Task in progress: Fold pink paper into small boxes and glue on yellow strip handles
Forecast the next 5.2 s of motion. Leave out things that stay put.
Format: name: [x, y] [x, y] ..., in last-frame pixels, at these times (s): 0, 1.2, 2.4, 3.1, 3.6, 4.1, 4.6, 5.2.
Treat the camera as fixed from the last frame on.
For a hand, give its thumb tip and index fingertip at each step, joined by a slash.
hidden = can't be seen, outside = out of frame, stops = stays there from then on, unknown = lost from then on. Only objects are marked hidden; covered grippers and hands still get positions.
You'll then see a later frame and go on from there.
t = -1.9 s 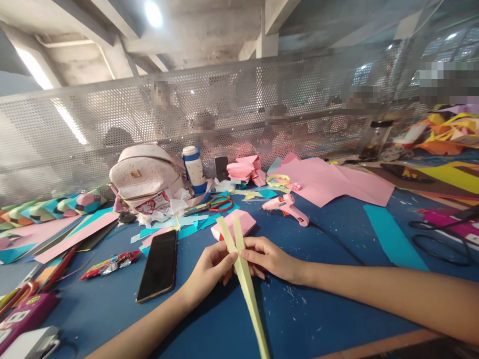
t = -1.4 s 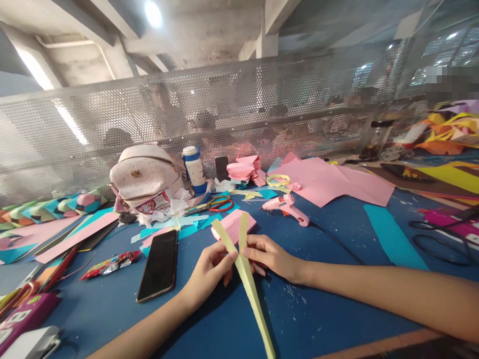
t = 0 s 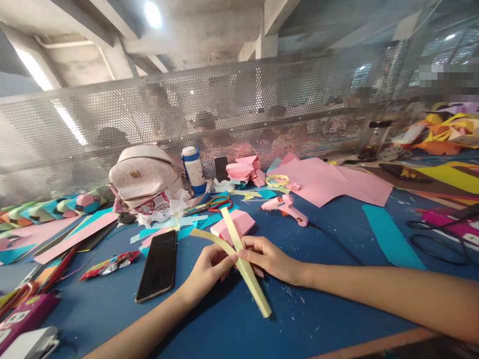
yellow paper strip: [234, 257] [231, 276] [230, 285] [233, 268] [232, 273] [219, 267] [260, 274] [262, 270]
yellow paper strip: [241, 251] [239, 247] [237, 240] [229, 222] [236, 233] [245, 219] [196, 175] [215, 188]
left hand: [242, 254]/[241, 262] [241, 254]/[235, 265] [238, 250]/[232, 266] [229, 244]/[227, 255] [235, 255]/[233, 267] [221, 244]/[220, 260] [236, 275]/[220, 288] [234, 274]/[226, 280]
right hand: [237, 251]/[240, 260] [237, 251]/[240, 260] [237, 249]/[243, 259] [238, 245]/[248, 254] [234, 253]/[241, 260] [241, 231]/[251, 239] [178, 153]/[187, 161] [223, 181]/[220, 183]

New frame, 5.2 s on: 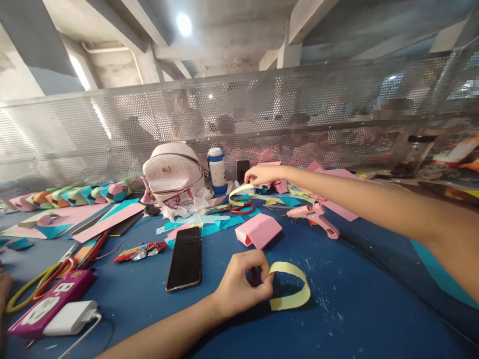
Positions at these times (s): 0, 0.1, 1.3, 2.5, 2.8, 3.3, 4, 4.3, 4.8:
pink paper box: [259, 231] [259, 231] [260, 235] [263, 245] [263, 246] [258, 243] stops
yellow paper strip: [302, 279] [305, 286] [313, 220] [292, 234] [293, 229] [285, 224] [278, 223] [280, 230] [282, 226]
yellow paper strip: [238, 190] [266, 198] stops
left hand: [269, 279]/[263, 284] [269, 277]/[264, 282] [262, 221]/[272, 220] [251, 231]/[260, 220] [251, 228]/[258, 230] [247, 224]/[249, 226] [250, 222]/[250, 225] [250, 222]/[250, 223] [250, 227]/[249, 228]
right hand: [251, 184]/[248, 186] [255, 186]/[247, 187] [318, 218]/[309, 220] [265, 223]/[257, 226] [278, 227]/[269, 223] [296, 228]/[283, 220] [295, 230]/[289, 235] [287, 230]/[287, 235] [279, 227]/[282, 226]

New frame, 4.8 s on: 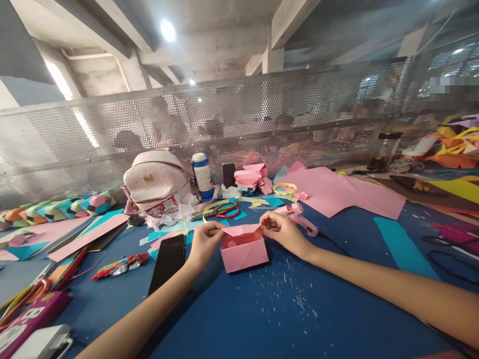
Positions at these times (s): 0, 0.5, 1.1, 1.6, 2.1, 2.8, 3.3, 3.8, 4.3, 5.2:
pink paper box: [244, 248] [250, 241] [250, 242] [249, 241] [248, 245] [248, 249] [245, 249] [224, 244] [228, 259] [228, 259]
yellow paper strip: [260, 228] [264, 230] [264, 230] [264, 230] [263, 233] [263, 231] [274, 237] [291, 245] [282, 279] [282, 279]
pink hot glue gun: [294, 213] [294, 213] [294, 213] [294, 213] [294, 213] [294, 213] [294, 213] [294, 213] [294, 213] [315, 203]
left hand: [229, 231]/[230, 232] [229, 226]/[225, 228] [222, 220]/[227, 223] [227, 226]/[224, 218] [232, 230]/[229, 226] [235, 232]/[228, 238] [237, 237]/[234, 230] [218, 225]/[217, 230] [213, 230]/[215, 225] [232, 269]/[221, 230]
right hand: [257, 229]/[262, 228] [262, 226]/[266, 228] [262, 227]/[267, 227] [263, 228]/[266, 227] [262, 230]/[265, 230] [263, 228]/[264, 229] [269, 222]/[262, 233] [298, 229]/[295, 236] unknown

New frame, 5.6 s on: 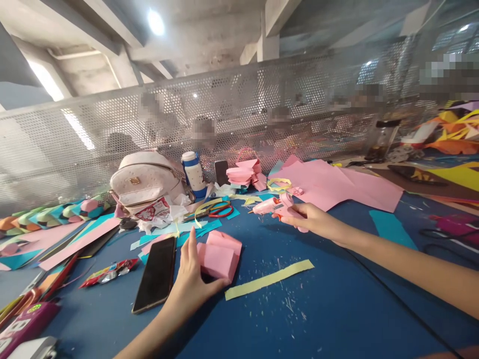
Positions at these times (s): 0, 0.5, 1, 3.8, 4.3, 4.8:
pink paper box: [220, 257] [236, 241] [231, 253] [226, 263] stops
pink hot glue gun: [280, 207] [276, 198] [273, 195] hidden [240, 201] [242, 202]
left hand: [221, 269]/[191, 225] [244, 260]/[242, 238] [223, 275]/[214, 217] [212, 290]/[207, 231] stops
right hand: [279, 217]/[273, 216] [274, 208]/[270, 207] [273, 207]/[269, 209] unknown

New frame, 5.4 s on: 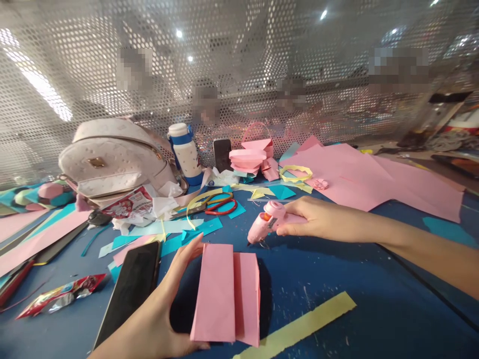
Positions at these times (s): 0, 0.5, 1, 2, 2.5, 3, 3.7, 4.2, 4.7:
pink paper box: [226, 295] [222, 287] [223, 293] [206, 321] [205, 330] [222, 318] [232, 307] stops
yellow paper strip: [299, 328] [299, 328] [299, 328] outside [265, 266] [267, 259] [268, 267] stops
pink hot glue gun: [272, 218] [286, 192] [295, 211] stops
left hand: [211, 342]/[197, 240] [209, 328]/[191, 236] [210, 326]/[193, 239] [187, 341]/[184, 228] outside/[197, 240] [181, 309]/[208, 275] outside outside outside/[269, 357]
right hand: [279, 230]/[269, 233] [285, 206]/[278, 206] [304, 222]/[291, 212] outside [265, 274]/[275, 280] [265, 270]/[270, 277] [258, 281]/[264, 285] [264, 279]/[268, 284] [262, 280]/[268, 282]

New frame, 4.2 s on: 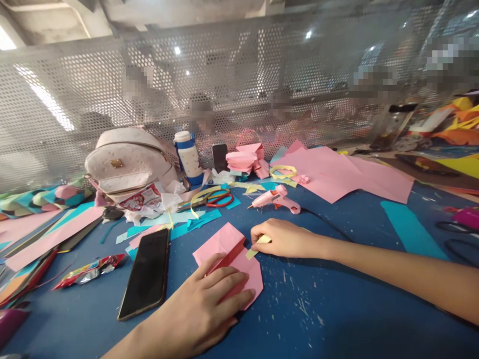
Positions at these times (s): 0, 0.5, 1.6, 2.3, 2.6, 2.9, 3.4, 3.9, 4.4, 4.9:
yellow paper strip: [260, 243] [260, 243] [291, 227] stops
right hand: [255, 246]/[258, 251] [254, 247]/[258, 250] [263, 252]/[250, 252] [264, 258]/[249, 258] [264, 258]/[249, 259] [268, 254]/[253, 255] [260, 257]/[247, 260] [255, 261]/[244, 265] [255, 261]/[244, 264] [257, 258]/[245, 261]

